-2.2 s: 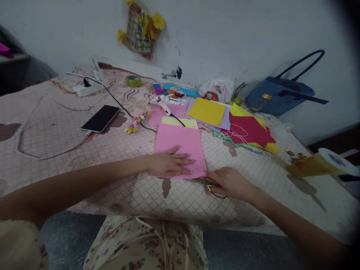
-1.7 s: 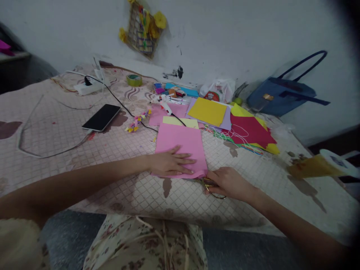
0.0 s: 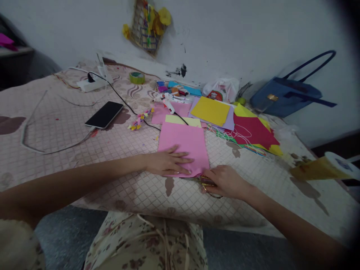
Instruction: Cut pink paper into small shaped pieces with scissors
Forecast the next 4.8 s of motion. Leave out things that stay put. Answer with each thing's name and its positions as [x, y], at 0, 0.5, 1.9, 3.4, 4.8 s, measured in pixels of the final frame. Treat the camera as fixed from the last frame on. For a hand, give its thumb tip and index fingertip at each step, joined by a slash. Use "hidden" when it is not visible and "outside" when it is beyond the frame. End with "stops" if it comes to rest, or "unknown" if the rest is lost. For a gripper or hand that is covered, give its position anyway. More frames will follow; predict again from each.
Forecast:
gold-handled scissors: [205, 182] [203, 181] [199, 182] [194, 181] [188, 180]
left hand: [178, 176]/[191, 176] [178, 177]/[191, 176] [174, 171]/[188, 169] stops
right hand: [204, 189]/[204, 177] [202, 189]/[205, 178] [199, 188]/[201, 178] [192, 189]/[196, 178] [185, 190]/[190, 176]

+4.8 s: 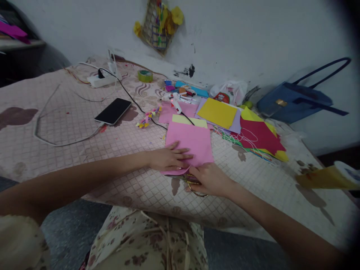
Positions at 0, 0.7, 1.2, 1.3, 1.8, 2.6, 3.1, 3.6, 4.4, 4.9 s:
gold-handled scissors: [192, 181] [189, 180] [187, 180] [187, 179] [188, 179] [186, 179] [195, 180] [206, 153] [217, 124] [231, 140]
large pink paper sheet: [188, 147] [188, 147] [188, 147] [189, 146] [189, 146] [188, 147] [188, 147] [191, 148] [189, 148] [201, 146]
left hand: [180, 170]/[191, 169] [180, 169]/[189, 168] [180, 171]/[192, 167] [181, 170]/[193, 165] [173, 169]/[187, 155] [170, 170]/[184, 158] [171, 166]/[185, 157] [194, 170]/[191, 163] [190, 164]/[190, 163] [191, 156]/[191, 158]

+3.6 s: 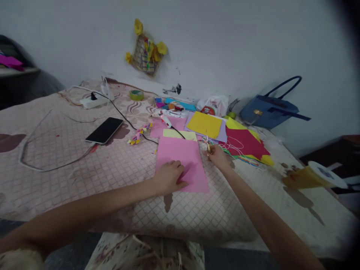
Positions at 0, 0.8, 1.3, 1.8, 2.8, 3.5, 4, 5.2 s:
gold-handled scissors: [196, 165] [204, 136] [218, 150] [214, 148] [203, 142] [218, 141] [219, 142] [201, 147]
large pink paper sheet: [181, 161] [181, 161] [191, 158] [203, 148] [222, 133] stops
narrow pink paper strip: hidden hidden hidden [173, 145] [181, 163] [195, 156] [198, 155] [186, 156]
left hand: [186, 182]/[182, 176] [181, 176]/[182, 176] [181, 169]/[182, 171] [178, 145]/[177, 147] [187, 162]/[188, 161] [189, 168]/[188, 171] [189, 168]/[193, 167] [187, 162]/[182, 162]

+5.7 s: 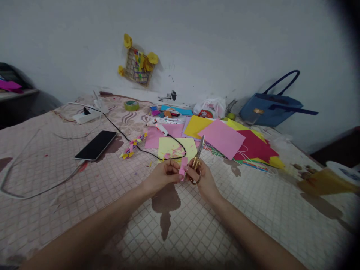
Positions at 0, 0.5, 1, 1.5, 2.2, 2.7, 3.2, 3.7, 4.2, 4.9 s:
gold-handled scissors: [197, 158] [201, 158] [206, 157] [206, 157] [200, 159] stops
left hand: [185, 178]/[181, 170] [185, 178]/[181, 172] [187, 178]/[185, 178] [185, 178]/[181, 179] [185, 175]/[183, 178] stops
right hand: [187, 167]/[190, 167] [189, 166]/[193, 167] [194, 163]/[198, 165] [194, 163]/[197, 164] [188, 169]/[192, 167] [187, 168]/[193, 168] [188, 169]/[192, 167] [184, 172]/[189, 167] [188, 169]/[191, 167] [188, 168]/[192, 167]

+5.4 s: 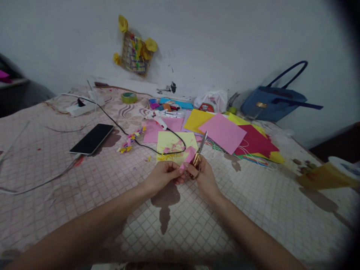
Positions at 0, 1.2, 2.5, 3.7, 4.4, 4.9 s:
left hand: [186, 169]/[185, 176] [185, 169]/[183, 173] [185, 171]/[183, 176] [185, 169]/[183, 173] [184, 167]/[182, 171] [181, 164]/[179, 167]

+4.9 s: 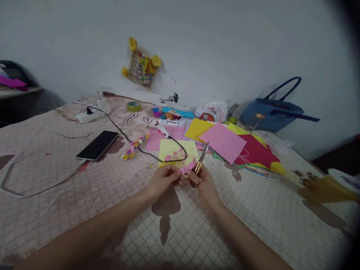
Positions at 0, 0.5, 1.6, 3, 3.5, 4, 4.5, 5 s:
gold-handled scissors: [200, 164] [202, 162] [209, 165] stops
right hand: [189, 171]/[192, 171] [191, 170]/[194, 170] [192, 173]/[193, 180] [193, 171]/[194, 174] [190, 176]/[189, 173] stops

